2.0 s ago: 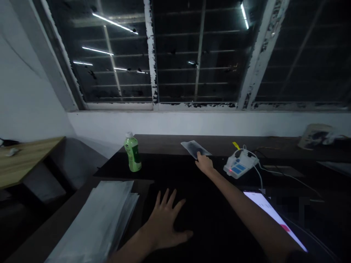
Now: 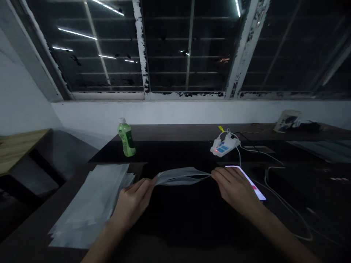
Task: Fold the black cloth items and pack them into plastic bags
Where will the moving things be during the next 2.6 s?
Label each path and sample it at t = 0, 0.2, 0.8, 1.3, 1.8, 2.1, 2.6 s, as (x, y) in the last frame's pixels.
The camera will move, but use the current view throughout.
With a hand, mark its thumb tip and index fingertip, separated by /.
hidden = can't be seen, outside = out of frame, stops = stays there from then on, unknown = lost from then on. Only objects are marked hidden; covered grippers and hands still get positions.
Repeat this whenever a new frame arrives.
translucent plastic bag with barcode label: (183, 176) (184, 181) (177, 181) (167, 202) (90, 206) (94, 203) (94, 203)
left hand: (153, 185)/(157, 183) (157, 189)/(162, 183) (159, 192)/(163, 182) (156, 183)/(152, 199) (90, 180)/(82, 183) (149, 201)/(151, 196) (214, 233)/(220, 220)
right hand: (220, 177)/(211, 174) (214, 184)/(207, 181) (190, 175)/(186, 173) (194, 191)/(181, 187) (199, 199)/(198, 198) (193, 184)/(202, 184) (210, 199)/(193, 195)

